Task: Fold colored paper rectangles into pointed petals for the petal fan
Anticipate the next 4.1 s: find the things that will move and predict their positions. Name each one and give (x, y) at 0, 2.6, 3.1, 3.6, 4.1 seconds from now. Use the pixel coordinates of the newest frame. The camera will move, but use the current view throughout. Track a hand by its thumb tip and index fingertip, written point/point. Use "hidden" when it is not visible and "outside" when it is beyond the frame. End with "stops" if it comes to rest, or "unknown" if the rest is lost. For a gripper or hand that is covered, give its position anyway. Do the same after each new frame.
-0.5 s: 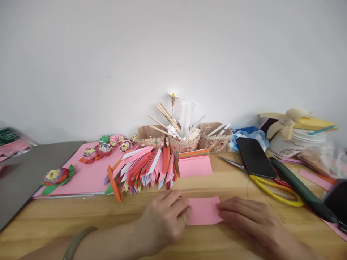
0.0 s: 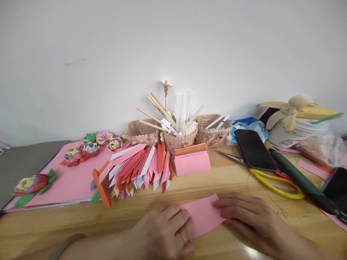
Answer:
pink paper rectangle: (202, 216) (198, 203) (199, 207) (204, 204) (203, 204)
left hand: (199, 241)/(192, 222) (173, 204)/(180, 211) (178, 206)/(182, 210) (190, 215)/(201, 211) (192, 228)/(198, 212)
right hand: (226, 220)/(219, 219) (207, 190)/(217, 203) (209, 197)/(219, 206) (218, 195)/(218, 202) outside/(196, 210)

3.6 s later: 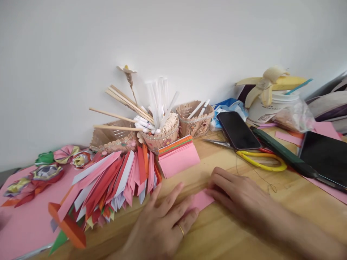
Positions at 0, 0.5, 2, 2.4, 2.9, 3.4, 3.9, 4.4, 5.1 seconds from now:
pink paper rectangle: (198, 202) (197, 205) (190, 210) (189, 211) (189, 215) (181, 252) (196, 215) (198, 212) (188, 200)
left hand: (185, 220)/(197, 211) (189, 238)/(193, 214) outside/(174, 230) (161, 258)/(172, 231) (159, 257)/(172, 232) outside (180, 225)/(196, 224) (180, 238)/(186, 233) (177, 230)/(180, 224)
right hand: (210, 188)/(212, 194) outside/(190, 215) (220, 236)/(203, 203) (224, 229)/(206, 197) (211, 206)/(203, 199) (215, 257)/outside outside/(195, 250) (199, 230)/(196, 234) (192, 225)/(193, 227)

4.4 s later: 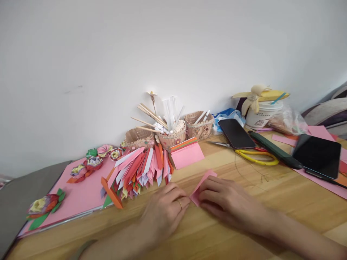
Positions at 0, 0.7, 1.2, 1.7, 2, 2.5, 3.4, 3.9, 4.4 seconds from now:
pink paper rectangle: (202, 188) (194, 182) (193, 181) (192, 180) (192, 181) (193, 180) (200, 201) (206, 206) (206, 208)
left hand: (189, 201)/(193, 203) (186, 198)/(188, 198) (183, 196)/(189, 193) (186, 200)/(189, 200) (186, 200)/(187, 205) (188, 201)/(191, 198) (184, 204)/(189, 196) (184, 203)/(190, 197) (182, 199)/(189, 193)
right hand: (202, 200)/(201, 206) (197, 198)/(198, 202) (199, 200)/(195, 198) (196, 189)/(200, 197) (197, 188)/(201, 196) (197, 188)/(199, 196) (202, 210)/(193, 209) (198, 180)/(199, 186) (197, 183)/(198, 189)

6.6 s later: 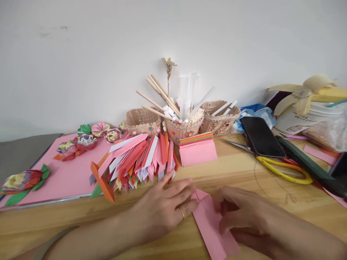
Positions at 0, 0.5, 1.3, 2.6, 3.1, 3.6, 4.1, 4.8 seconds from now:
pink paper rectangle: (212, 225) (205, 195) (205, 191) (207, 194) (199, 195) (207, 211) (211, 216) (209, 217)
left hand: (188, 208)/(200, 199) (194, 219)/(200, 212) (195, 217)/(194, 215) (196, 212)/(192, 212) (186, 204)/(187, 200) (187, 221)/(189, 207) (188, 205)/(194, 198) (188, 203)/(195, 196)

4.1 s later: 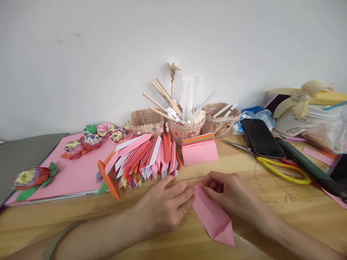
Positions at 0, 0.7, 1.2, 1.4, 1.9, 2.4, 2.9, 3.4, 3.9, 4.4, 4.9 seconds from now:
pink paper rectangle: (212, 214) (211, 215) (211, 216) (211, 216) (205, 208) (198, 194) (198, 191) (196, 189) stops
left hand: (190, 202)/(196, 197) (190, 201)/(196, 194) (189, 201)/(198, 194) (190, 203)/(196, 195) (189, 206)/(190, 203) (188, 199)/(186, 203) (188, 196)/(187, 200) (189, 191)/(188, 199) (187, 190)/(187, 199) (194, 195)/(198, 194) (190, 207)/(193, 202)
right hand: (203, 183)/(203, 192) (208, 198)/(202, 201) (207, 200)/(207, 205) (206, 199)/(201, 201) (237, 219)/(226, 218) (221, 198)/(210, 196) (216, 195)/(214, 202) (212, 190)/(213, 199) (210, 188)/(212, 194) (212, 183)/(212, 192) (212, 188)/(208, 193)

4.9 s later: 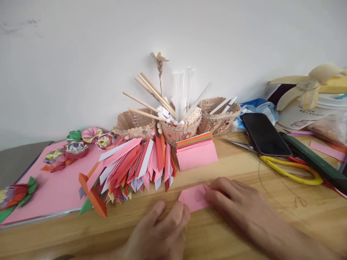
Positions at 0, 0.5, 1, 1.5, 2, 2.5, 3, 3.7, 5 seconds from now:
pink paper rectangle: (196, 198) (195, 199) (198, 201) (191, 232) (197, 208) (195, 206) (194, 202) (194, 202) (187, 206)
left hand: (186, 226)/(191, 214) (182, 218)/(186, 216) (182, 227)/(183, 227) (192, 219)/(194, 198) (181, 204)/(185, 211) (182, 212)/(183, 216) (183, 210)/(183, 218) (180, 203)/(181, 211) (186, 217)/(189, 213)
right hand: (212, 198)/(207, 202) (227, 211)/(208, 210) (234, 218)/(221, 222) (210, 227)/(185, 219) (214, 213)/(201, 200) (212, 207)/(207, 212) (209, 197)/(213, 209) (209, 196)/(211, 206) (210, 255)/(185, 203)

